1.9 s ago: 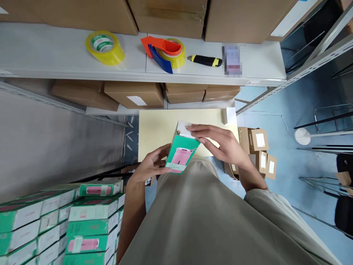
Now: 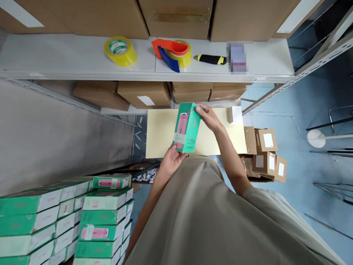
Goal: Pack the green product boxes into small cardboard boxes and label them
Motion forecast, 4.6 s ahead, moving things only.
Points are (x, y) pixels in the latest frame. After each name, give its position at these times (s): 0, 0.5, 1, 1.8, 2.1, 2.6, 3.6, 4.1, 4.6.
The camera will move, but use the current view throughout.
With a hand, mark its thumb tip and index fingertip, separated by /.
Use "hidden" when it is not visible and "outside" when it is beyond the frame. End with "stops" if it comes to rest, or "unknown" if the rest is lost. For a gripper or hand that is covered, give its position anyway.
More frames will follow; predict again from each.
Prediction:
green product box with pink bottle picture: (186, 128) (188, 126) (191, 126) (191, 127) (189, 126) (185, 124) (179, 126) (174, 145) (183, 132)
left hand: (176, 144)/(177, 140) (181, 143)/(177, 139) (182, 142)/(181, 138) (184, 143)/(182, 136) (177, 139)/(183, 138) stops
right hand: (195, 108)/(191, 110) (194, 107)/(194, 111) (195, 110)/(195, 109) (196, 110)/(195, 108) (197, 107)/(195, 106) (198, 104)/(192, 105) (180, 105)/(181, 108) (180, 164)/(172, 162) (185, 144)/(182, 134)

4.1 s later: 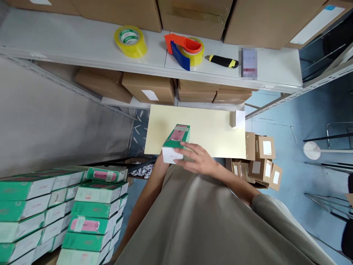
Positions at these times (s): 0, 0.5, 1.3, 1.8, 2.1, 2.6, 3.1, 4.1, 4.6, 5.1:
green product box with pink bottle picture: (176, 144) (186, 131) (183, 136) (180, 140) (179, 146) (161, 132) (159, 120) stops
right hand: (181, 163)/(174, 162) (189, 144)/(187, 133) (190, 132)/(186, 146) (191, 134)/(189, 143) (180, 133)/(183, 134) (158, 123)/(162, 119) unknown

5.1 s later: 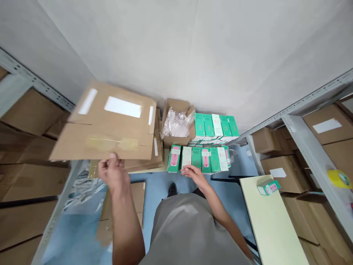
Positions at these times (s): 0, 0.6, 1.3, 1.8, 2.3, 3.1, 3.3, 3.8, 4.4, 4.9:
small brown cardboard box with white labels: (178, 142) (244, 150) (319, 233) (327, 247) (333, 240) (318, 233) (322, 235) (322, 238) (309, 234) (301, 231)
right hand: (184, 168)/(182, 168) (276, 198)/(268, 192) outside/(309, 262) outside/(316, 264) (330, 259)/(319, 256) (309, 242)/(306, 242) (314, 248)/(311, 246) (316, 256)/(325, 258) (316, 254)/(306, 252) unknown

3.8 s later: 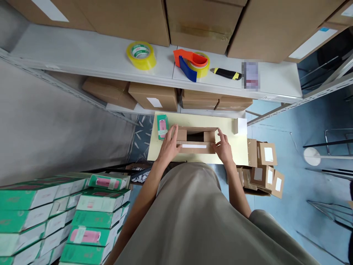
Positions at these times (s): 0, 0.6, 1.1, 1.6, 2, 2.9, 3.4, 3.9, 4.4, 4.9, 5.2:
small brown cardboard box with white labels: (195, 140) (195, 141) (194, 144) (190, 146) (188, 146) (195, 140) (198, 138) stops
orange and blue tape dispenser: (192, 65) (192, 65) (192, 65) (192, 65) (192, 65) (192, 65) (189, 62) (189, 69) (197, 132) (196, 136) (193, 137)
left hand: (180, 143)/(177, 124) (177, 136)/(173, 133) (178, 140)/(177, 138) (175, 139)/(178, 142) (172, 141)/(170, 139) (178, 133)/(178, 129) (184, 95)/(186, 87) (179, 114)/(180, 105) (186, 144)/(185, 137) (186, 150)/(189, 143) (180, 145)/(181, 139)

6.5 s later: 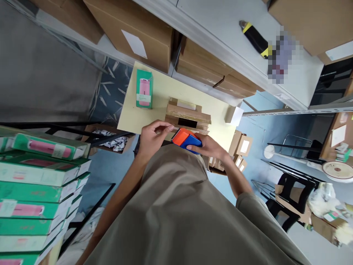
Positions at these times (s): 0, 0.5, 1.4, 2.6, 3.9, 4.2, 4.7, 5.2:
small brown cardboard box with white labels: (188, 119) (188, 119) (188, 119) (188, 119) (188, 119) (188, 119) (182, 116) (182, 116)
orange and blue tape dispenser: (186, 140) (199, 130) (193, 123) (193, 126) hidden (215, 132) stops
left hand: (170, 124)/(167, 125) (165, 117)/(163, 122) (162, 113)/(161, 116) (169, 115)/(164, 115) (170, 113)/(165, 115) (163, 111)/(159, 110) (165, 115)/(162, 111) (164, 111)/(162, 117)
right hand: (186, 147)/(189, 143) (195, 135)/(206, 134) (186, 126)/(198, 127) (187, 130)/(199, 134) unknown

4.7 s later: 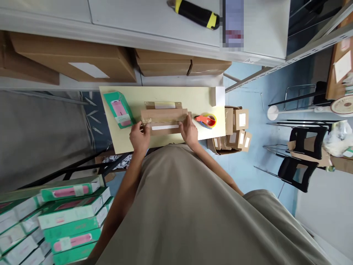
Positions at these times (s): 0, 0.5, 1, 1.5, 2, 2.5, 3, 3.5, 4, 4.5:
small brown cardboard box with white labels: (164, 119) (165, 119) (165, 112) (164, 113) (171, 119) (174, 116) (166, 116) (169, 115) (169, 134) (93, 223)
left hand: (148, 125)/(144, 123) (145, 122)/(147, 128) (146, 132)/(147, 128) (137, 106)/(139, 107) (147, 118)/(146, 121) (167, 123)/(173, 122) (160, 130)/(143, 115) (143, 115)/(132, 107) (141, 149)/(128, 144) outside
right hand: (180, 121)/(186, 114) (185, 118)/(184, 116) (186, 128)/(184, 129) (188, 106)/(184, 111) (200, 113)/(193, 121) (182, 114)/(177, 109) (181, 115)/(181, 102) (197, 114)/(196, 114) (194, 120)/(194, 121) (109, 196)/(121, 181)

